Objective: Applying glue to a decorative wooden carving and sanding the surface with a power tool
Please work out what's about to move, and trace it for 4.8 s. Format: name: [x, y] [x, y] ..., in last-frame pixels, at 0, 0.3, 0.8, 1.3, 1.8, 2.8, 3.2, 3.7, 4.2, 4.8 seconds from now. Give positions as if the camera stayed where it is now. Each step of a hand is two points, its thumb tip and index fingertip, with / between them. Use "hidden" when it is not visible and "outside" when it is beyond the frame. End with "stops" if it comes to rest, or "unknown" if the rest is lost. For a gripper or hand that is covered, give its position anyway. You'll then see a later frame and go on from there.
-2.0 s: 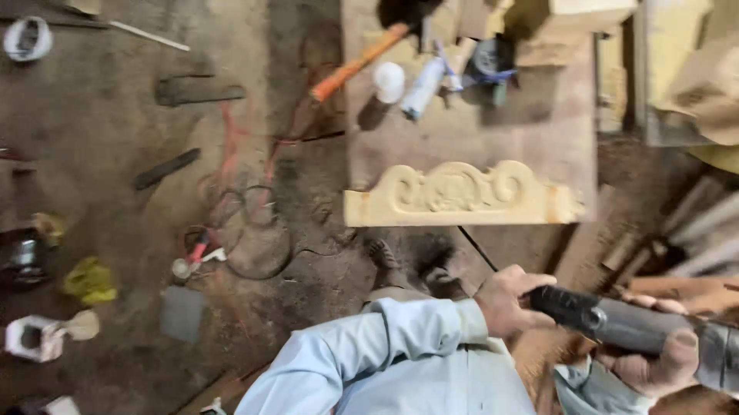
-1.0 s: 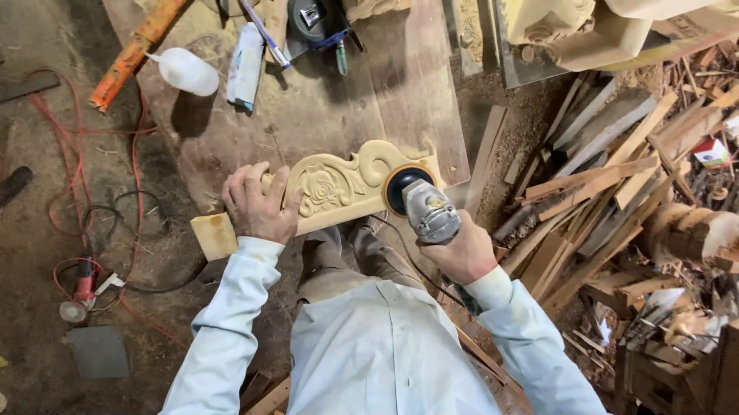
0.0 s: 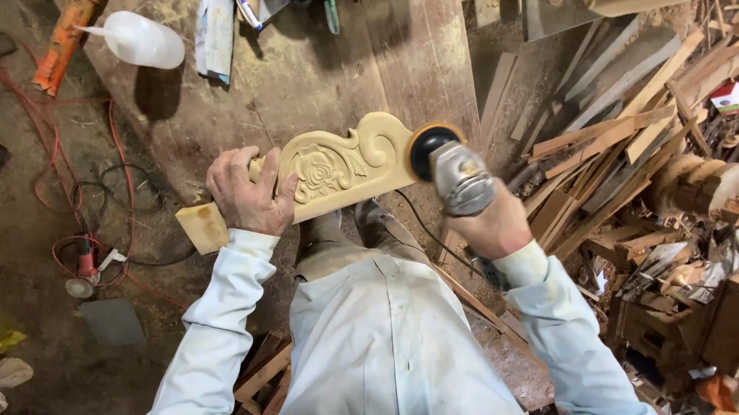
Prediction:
grey electric disc sander: [458, 176] [458, 183] [530, 176] [466, 177] [450, 182] [437, 209] [529, 175] [517, 174] [303, 252] [256, 254]
left hand: [296, 172]/[276, 153] [295, 172]/[276, 153] [297, 172]/[276, 152] [295, 172]/[276, 151] [296, 171]/[277, 151] [300, 169]/[278, 150] [300, 174]/[278, 155] [294, 170]/[276, 159] [169, 223]/[171, 209] [186, 209]/[196, 204]
right hand: [430, 216]/[463, 191] [428, 223]/[462, 194] [479, 204]/[508, 193] [437, 215]/[467, 196] [427, 220]/[459, 196] [418, 241]/[445, 221] [484, 203]/[517, 188] [482, 206]/[509, 187] [301, 301]/[331, 255] [261, 299]/[286, 260]

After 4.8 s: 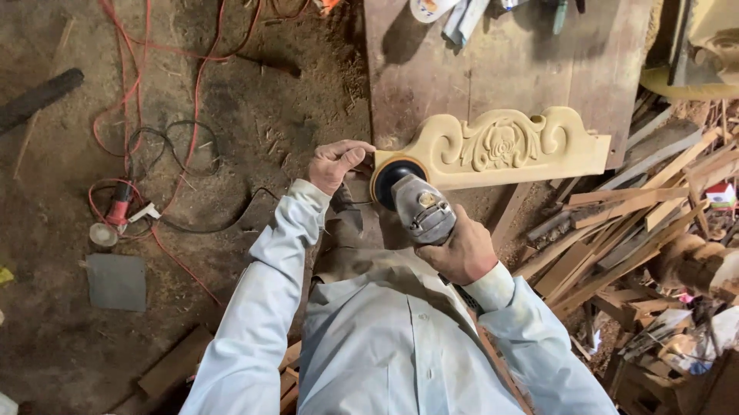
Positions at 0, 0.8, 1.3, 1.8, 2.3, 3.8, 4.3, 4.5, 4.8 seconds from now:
grey electric disc sander: [420, 207] [431, 192] [430, 184] [430, 184] [422, 205] [395, 213] [429, 194] [561, 229] [618, 269]
left hand: [363, 152]/[369, 151] [359, 134]/[376, 150] [351, 129]/[376, 150] [351, 132]/[374, 148] [351, 133]/[375, 148] [342, 142]/[367, 148] [335, 146]/[362, 151] [357, 212]/[365, 205] [501, 323]/[531, 280]
right hand: [421, 250]/[445, 219] [420, 227]/[448, 196] [421, 228]/[448, 199] [421, 230]/[443, 200] [409, 244]/[436, 216] [396, 252]/[424, 227] [425, 236]/[456, 216] [525, 254]/[537, 240] [630, 259]/[622, 237]

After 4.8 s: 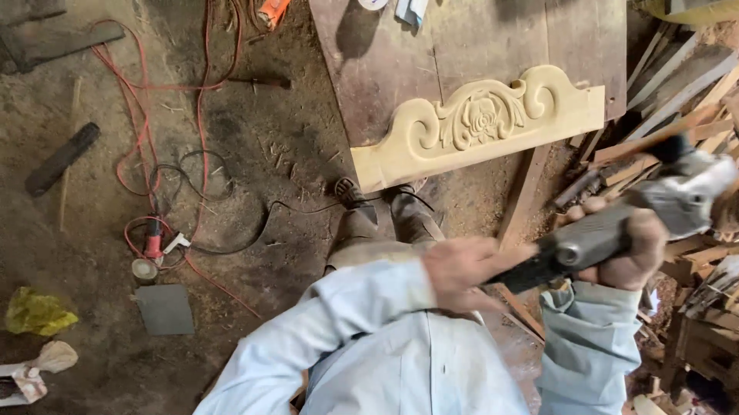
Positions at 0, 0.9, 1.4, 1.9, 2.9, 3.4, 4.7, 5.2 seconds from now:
grey electric disc sander: [618, 228] [472, 194] [485, 176] [602, 170] [401, 200] [401, 176] [625, 145] [598, 135]
carved wooden panel: [480, 123] [480, 123] [480, 123] [480, 123] [484, 122] [482, 123] [443, 138] [442, 130]
left hand: [501, 304]/[526, 254] [449, 271]/[439, 214] [445, 249]/[435, 204] [513, 209]/[503, 163] [347, 138]/[365, 138] [336, 129]/[360, 138] [342, 161]/[343, 147] [347, 167]/[347, 152]
right hand: [630, 216]/[623, 193] [442, 220]/[449, 211] [511, 233]/[483, 173] [587, 176]/[597, 154] [408, 246]/[431, 215] [402, 221]/[428, 195] [594, 175]/[607, 165] [581, 165]/[593, 149]

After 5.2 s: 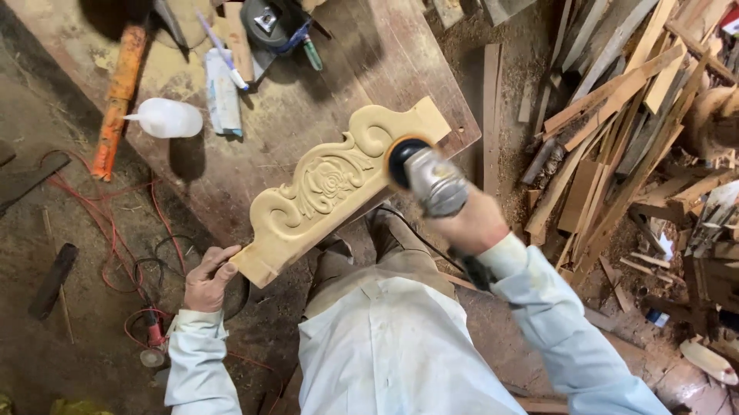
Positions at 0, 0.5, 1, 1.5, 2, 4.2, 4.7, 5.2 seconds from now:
grey electric disc sander: [433, 182] [506, 241] [360, 333] [294, 185] [328, 100] stops
white plastic glue bottle: [169, 118] [169, 118] [169, 118] [169, 118] [169, 118] [169, 118] [168, 130] [236, 217]
left hand: [235, 263]/[233, 247] [309, 321]/[301, 295] outside/[302, 342] [270, 246]/[255, 192] [306, 151]/[298, 91] [198, 154]/[128, 158] [188, 136]/[138, 139] [256, 212]/[209, 211]
right hand: [421, 218]/[438, 193] [516, 235]/[494, 217] [371, 332]/[360, 277] [424, 155]/[420, 149] [428, 158]/[431, 143] unknown

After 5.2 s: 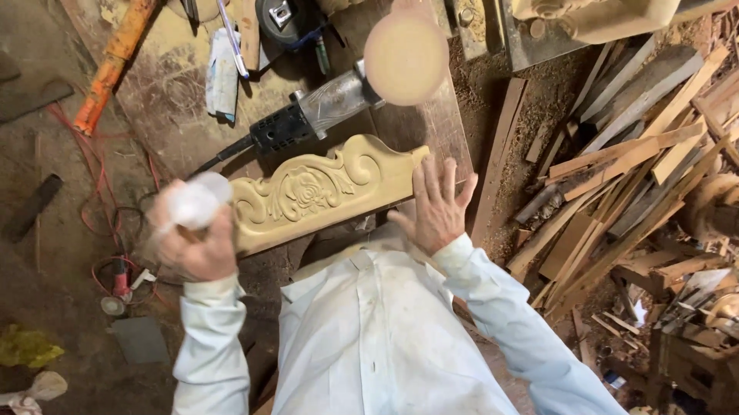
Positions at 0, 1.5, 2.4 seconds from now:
white plastic glue bottle: [199, 201] [234, 219] [337, 212]
left hand: [224, 198]/[174, 187] [259, 225]/[215, 202] [345, 227]/[325, 190]
right hand: [386, 214]/[418, 166] [372, 211]/[407, 158] [372, 208]/[391, 157]

